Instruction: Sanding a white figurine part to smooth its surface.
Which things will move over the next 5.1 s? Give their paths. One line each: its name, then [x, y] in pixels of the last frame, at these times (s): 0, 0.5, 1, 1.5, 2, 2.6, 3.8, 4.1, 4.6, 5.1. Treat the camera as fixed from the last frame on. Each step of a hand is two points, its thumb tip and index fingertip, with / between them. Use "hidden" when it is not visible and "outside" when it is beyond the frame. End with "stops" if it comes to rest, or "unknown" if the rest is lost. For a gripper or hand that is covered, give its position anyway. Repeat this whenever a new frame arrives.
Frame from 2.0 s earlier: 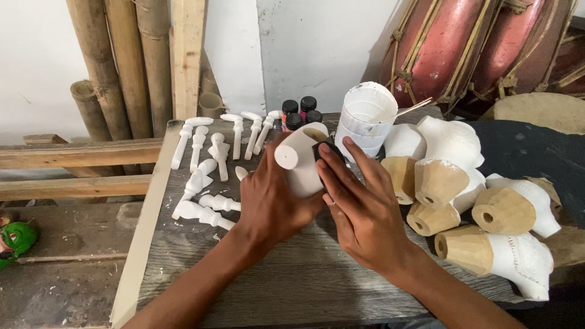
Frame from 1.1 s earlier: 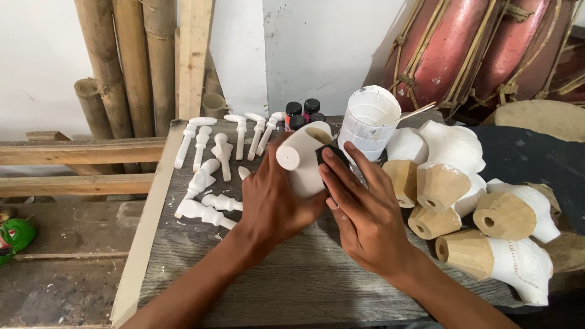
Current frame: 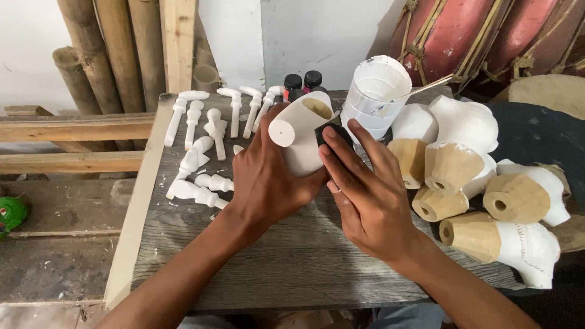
white-painted wooden puppet torso: [302, 135] [304, 135] [306, 133] [310, 139] [310, 137] [313, 138] [318, 143] stops
small piece of black and grey sandpaper: [331, 136] [334, 131] stops
left hand: [327, 166]/[288, 104] [330, 169]/[291, 107] [329, 166]/[291, 108] [336, 175]/[295, 112] [331, 171]/[294, 109] [337, 174]/[296, 113] [336, 176]/[303, 115] [337, 176]/[299, 114] [337, 175]/[302, 113] [338, 174]/[303, 116]
right hand: [336, 182]/[321, 150] [337, 176]/[326, 146] [336, 176]/[324, 146] [338, 176]/[331, 144] [339, 176]/[328, 145] [340, 175]/[333, 141] stops

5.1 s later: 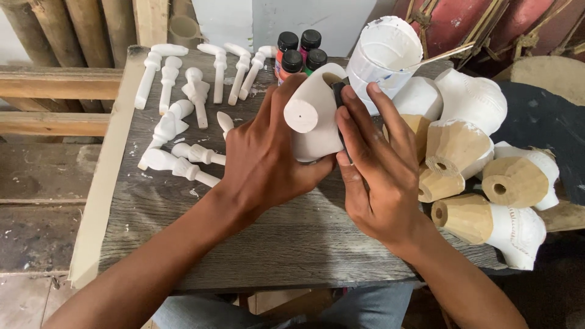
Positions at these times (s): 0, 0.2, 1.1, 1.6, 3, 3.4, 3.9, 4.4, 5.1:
white-painted wooden puppet torso: [315, 113] [315, 114] [314, 113] [315, 113] [311, 111] [311, 110] [308, 115] [297, 105] [305, 112]
small piece of black and grey sandpaper: [341, 95] [341, 96] [338, 98] [340, 96] [339, 96] [340, 96] [339, 98] [331, 103] [335, 97]
left hand: [336, 151]/[301, 81] [338, 151]/[302, 81] [335, 151]/[299, 81] [335, 153]/[300, 80] [335, 149]/[294, 77] [331, 148]/[293, 79] [331, 154]/[296, 83] [330, 139]/[287, 76] [335, 148]/[290, 80]
right hand: [345, 152]/[339, 113] [343, 150]/[339, 113] [344, 155]/[335, 116] [345, 154]/[339, 113] [342, 151]/[334, 111] [342, 151]/[335, 112] [342, 150]/[334, 113] [336, 152]/[320, 121] [340, 147]/[329, 110]

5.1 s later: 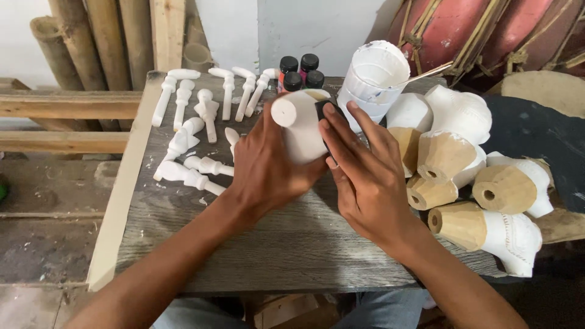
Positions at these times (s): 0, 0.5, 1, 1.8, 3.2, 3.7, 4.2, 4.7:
white-painted wooden puppet torso: [303, 126] [294, 116] [300, 120] [294, 115] [297, 116] [308, 128] [294, 118] [314, 137]
small piece of black and grey sandpaper: [326, 112] [326, 118] [331, 114] [320, 129] [331, 119] [337, 116] [327, 127] [335, 123]
left hand: [330, 158]/[289, 99] [325, 146]/[276, 87] [328, 151]/[284, 93] [319, 149]/[278, 89] [327, 149]/[276, 92] [332, 161]/[295, 101] [323, 146]/[277, 91] [330, 174]/[307, 105]
right hand: [333, 155]/[321, 124] [332, 161]/[317, 132] [335, 161]/[323, 126] [330, 167]/[309, 140] [335, 163]/[322, 133] [340, 165]/[330, 129] [334, 167]/[315, 139] [329, 170]/[324, 137]

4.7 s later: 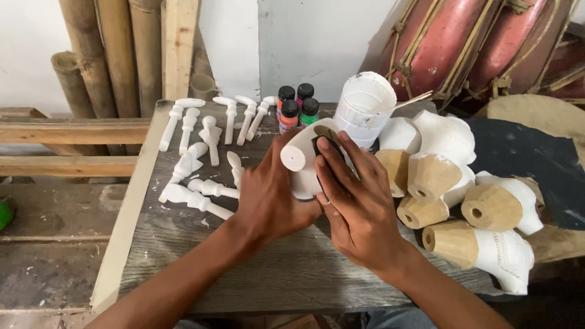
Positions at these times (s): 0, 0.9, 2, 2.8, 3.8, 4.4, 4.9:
white-painted wooden puppet torso: [308, 160] [312, 171] [309, 169] [308, 165] stops
left hand: [323, 194]/[301, 131] [331, 207]/[311, 144] [328, 200]/[310, 143] [322, 199]/[304, 144] [334, 194]/[312, 140] [330, 193]/[297, 135] [328, 197]/[303, 137]
right hand: [320, 191]/[314, 161] [326, 196]/[319, 161] [324, 194]/[317, 159] [328, 191]/[316, 160] [332, 202]/[320, 167] [333, 196]/[323, 164] [330, 205]/[313, 173]

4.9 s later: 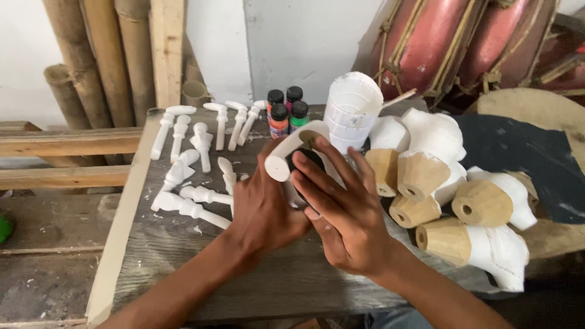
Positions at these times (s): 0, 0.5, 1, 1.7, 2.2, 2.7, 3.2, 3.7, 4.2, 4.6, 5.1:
white-painted wooden puppet torso: [294, 165] [291, 160] [292, 159] [290, 159] [291, 159] [290, 160] [288, 158] [290, 156] [320, 174] [309, 165] [304, 163]
small piece of black and grey sandpaper: [305, 162] [314, 155] [304, 156] [307, 154] [302, 160] [303, 156] [305, 154] [312, 148] [356, 166] [354, 164] [337, 163]
left hand: [316, 198]/[289, 140] [316, 193]/[270, 143] [311, 192]/[276, 143] [311, 194]/[274, 141] [306, 191]/[282, 144] [306, 192]/[277, 141] [308, 188]/[271, 140] [309, 192]/[270, 135] [334, 204]/[304, 146] [328, 198]/[286, 137] [324, 195]/[283, 136]
right hand: [314, 207]/[295, 176] [318, 198]/[303, 170] [310, 203]/[296, 172] [314, 200]/[296, 169] [309, 204]/[289, 175] [306, 197]/[289, 170] [308, 198]/[293, 170] [313, 189]/[301, 162] [363, 186]/[352, 148] [384, 166]/[376, 157] [340, 164]/[334, 154]

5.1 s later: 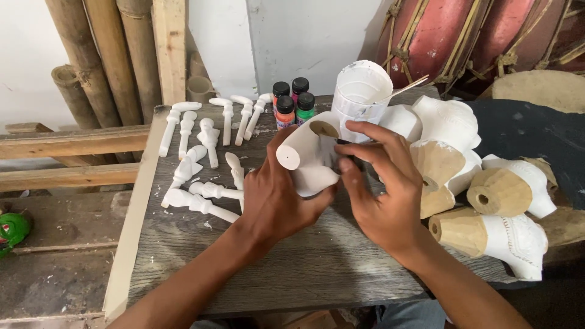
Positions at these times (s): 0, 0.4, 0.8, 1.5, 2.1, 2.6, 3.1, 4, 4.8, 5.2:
white-painted wooden puppet torso: [310, 156] [311, 156] [306, 150] [302, 146] [299, 151] [306, 150] [311, 151] [300, 170] stops
small piece of black and grey sandpaper: [344, 156] [350, 153] [347, 170] [350, 164] [353, 172] [354, 165] [357, 158] [334, 169] [323, 161] [323, 160]
left hand: [331, 188]/[287, 130] [333, 187]/[289, 129] [325, 187]/[284, 129] [331, 171]/[280, 128] [308, 157]/[278, 127] [319, 178]/[283, 131] [327, 174]/[290, 100] [303, 149]/[285, 106] [297, 143]/[293, 117] [298, 142]/[293, 111]
right hand: [347, 157]/[340, 147] [359, 158]/[354, 146] [352, 169]/[355, 169] [353, 167]/[337, 152] [341, 164]/[332, 156] [349, 156]/[337, 148] [353, 152]/[341, 143] [321, 183]/[326, 168] [330, 178]/[314, 164] [335, 176]/[312, 157]

